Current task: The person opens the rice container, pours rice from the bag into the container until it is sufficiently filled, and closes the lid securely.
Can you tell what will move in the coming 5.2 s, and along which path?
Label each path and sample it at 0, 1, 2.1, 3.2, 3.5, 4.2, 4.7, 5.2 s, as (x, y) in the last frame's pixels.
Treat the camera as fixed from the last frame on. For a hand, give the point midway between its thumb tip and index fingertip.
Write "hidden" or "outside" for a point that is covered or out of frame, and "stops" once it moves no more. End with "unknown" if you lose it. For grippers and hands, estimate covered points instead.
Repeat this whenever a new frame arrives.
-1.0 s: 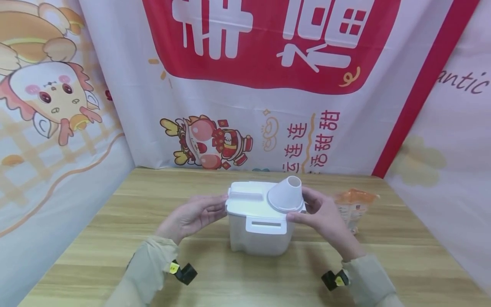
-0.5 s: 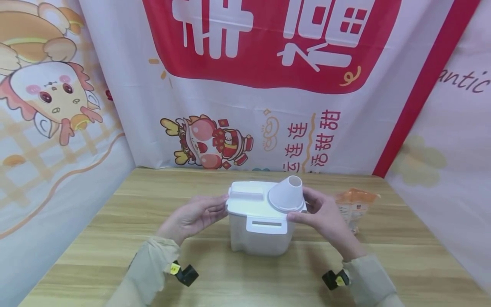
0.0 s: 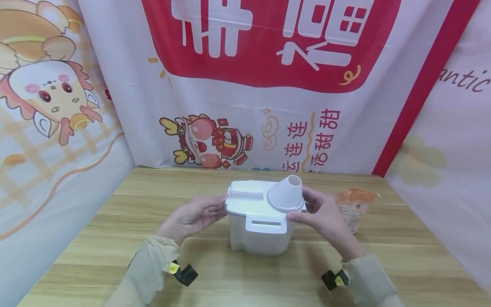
left hand: (225, 197) (222, 191) (221, 193) (235, 190) (249, 194) (252, 196) stops
right hand: (286, 200) (285, 200) (286, 200) (302, 199) (308, 201) (304, 205) stops

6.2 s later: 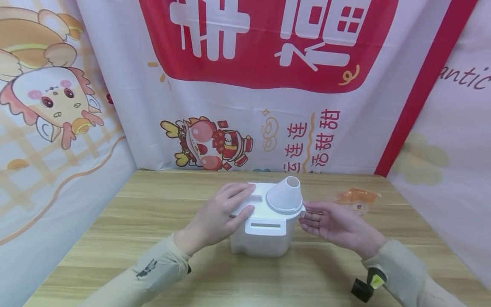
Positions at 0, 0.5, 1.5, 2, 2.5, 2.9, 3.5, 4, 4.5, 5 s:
right hand: (300, 204) (298, 204) (301, 200) (301, 199) (301, 200) (301, 199) (301, 200) (299, 207) (290, 220) (284, 219)

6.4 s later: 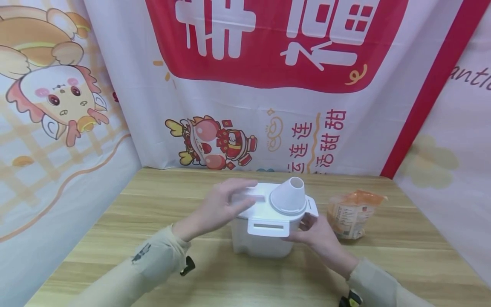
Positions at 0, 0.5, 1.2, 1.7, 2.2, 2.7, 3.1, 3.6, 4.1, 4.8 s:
white lid with pour spout: (269, 201) (268, 202) (269, 201) (269, 201) (268, 202) (269, 201) (268, 202) (268, 199) (264, 194) (248, 181)
left hand: (254, 192) (252, 188) (251, 190) (250, 190) (250, 190) (251, 191) (251, 192) (250, 188) (245, 183) (227, 169)

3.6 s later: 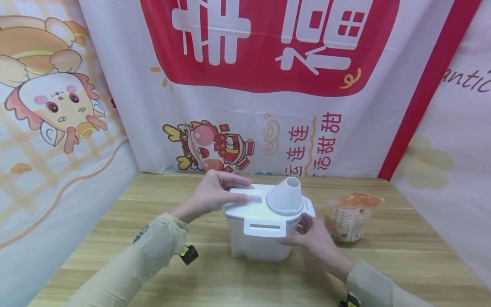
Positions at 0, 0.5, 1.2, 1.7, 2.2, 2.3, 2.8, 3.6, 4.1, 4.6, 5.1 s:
white lid with pour spout: (265, 202) (261, 197) (243, 184) (212, 171) (181, 177) (176, 181) (162, 194) (166, 210) stops
left hand: (247, 191) (242, 186) (223, 172) (190, 165) (162, 177) (157, 181) (143, 194) (150, 208) (153, 209) (148, 198) (171, 181)

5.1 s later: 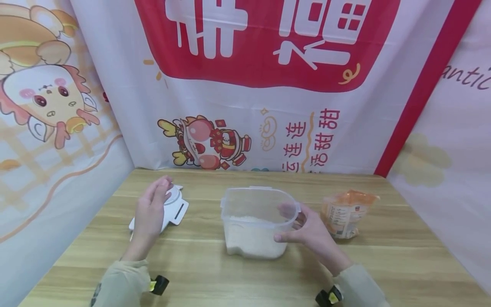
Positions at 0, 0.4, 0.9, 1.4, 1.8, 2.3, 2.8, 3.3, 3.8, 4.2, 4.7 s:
left hand: (165, 179) (186, 180) (216, 197) (229, 205) (233, 209) stops
right hand: (275, 220) (276, 220) (275, 220) (275, 221) (275, 220) (275, 220) (275, 219) (291, 214) (337, 201) (365, 197) (366, 203)

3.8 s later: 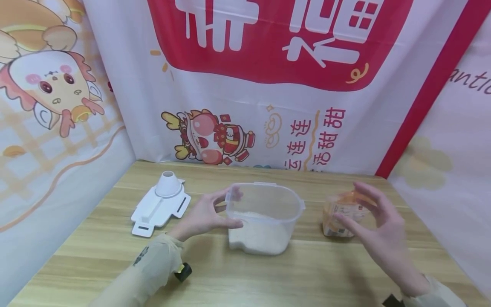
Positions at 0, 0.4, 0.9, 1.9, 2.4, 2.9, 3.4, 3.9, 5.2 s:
right hand: (343, 200) (371, 196) (371, 203) (362, 209) (355, 212) (352, 212) (347, 215) stops

